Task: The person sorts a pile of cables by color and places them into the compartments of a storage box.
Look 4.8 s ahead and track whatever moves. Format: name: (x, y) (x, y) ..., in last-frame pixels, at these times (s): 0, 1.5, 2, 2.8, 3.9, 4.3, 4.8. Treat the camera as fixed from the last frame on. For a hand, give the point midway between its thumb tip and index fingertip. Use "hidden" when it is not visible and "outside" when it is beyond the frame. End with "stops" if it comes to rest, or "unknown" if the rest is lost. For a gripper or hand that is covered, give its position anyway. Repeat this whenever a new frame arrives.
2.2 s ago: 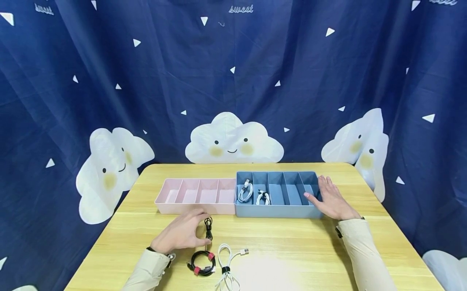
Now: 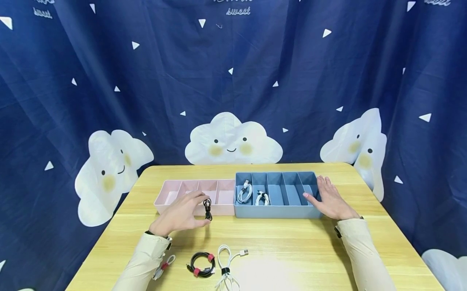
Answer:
small black bundled cable: (208, 209) (212, 201) (214, 199) (216, 196) (218, 193) stops
left hand: (207, 210) (212, 201) (213, 197) (216, 195) (218, 194) stops

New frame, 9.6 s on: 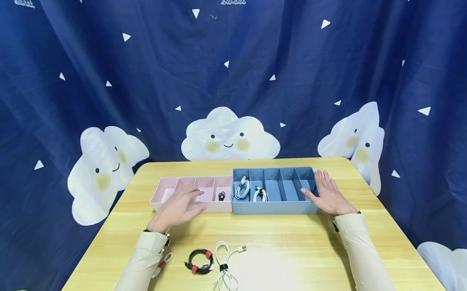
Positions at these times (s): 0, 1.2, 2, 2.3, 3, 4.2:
left hand: (202, 201) (200, 226) (204, 245) (205, 250) (206, 258) (202, 266)

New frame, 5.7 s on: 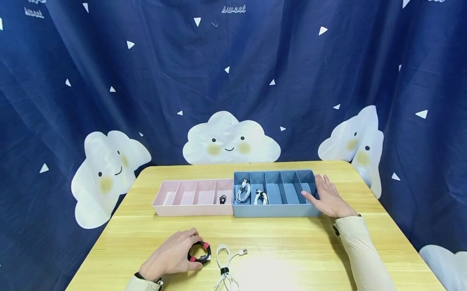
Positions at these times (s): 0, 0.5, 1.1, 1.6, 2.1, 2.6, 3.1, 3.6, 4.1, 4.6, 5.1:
black coiled cable with red straps: (199, 253) (198, 246) (196, 241) (197, 239) (197, 238) (196, 234) (196, 230) (196, 227) (196, 220) (195, 216) (196, 215)
left hand: (201, 257) (199, 250) (198, 245) (198, 243) (198, 241) (198, 238) (198, 234) (198, 231) (199, 223) (197, 219) (196, 218)

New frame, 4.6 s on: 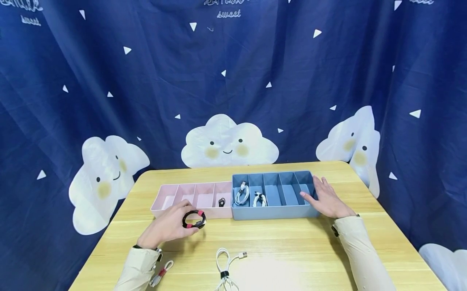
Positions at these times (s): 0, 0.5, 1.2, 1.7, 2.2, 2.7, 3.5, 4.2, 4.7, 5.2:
black coiled cable with red straps: (194, 219) (194, 218) (194, 216) (194, 213) (195, 209) (196, 204) (199, 199) stops
left hand: (196, 223) (195, 222) (195, 220) (195, 218) (197, 213) (197, 208) (200, 201) (202, 199) stops

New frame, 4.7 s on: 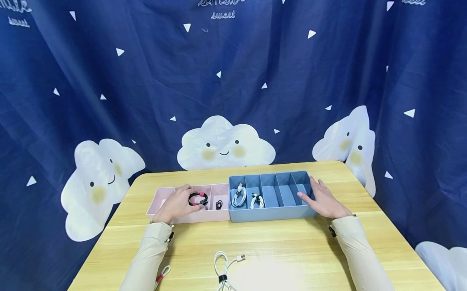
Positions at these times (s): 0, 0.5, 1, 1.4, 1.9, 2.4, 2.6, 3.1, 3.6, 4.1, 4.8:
left hand: (200, 201) (200, 200) (200, 199) (198, 199) (190, 199) (189, 214) (193, 220) (200, 234) (206, 246) (209, 253) (217, 262)

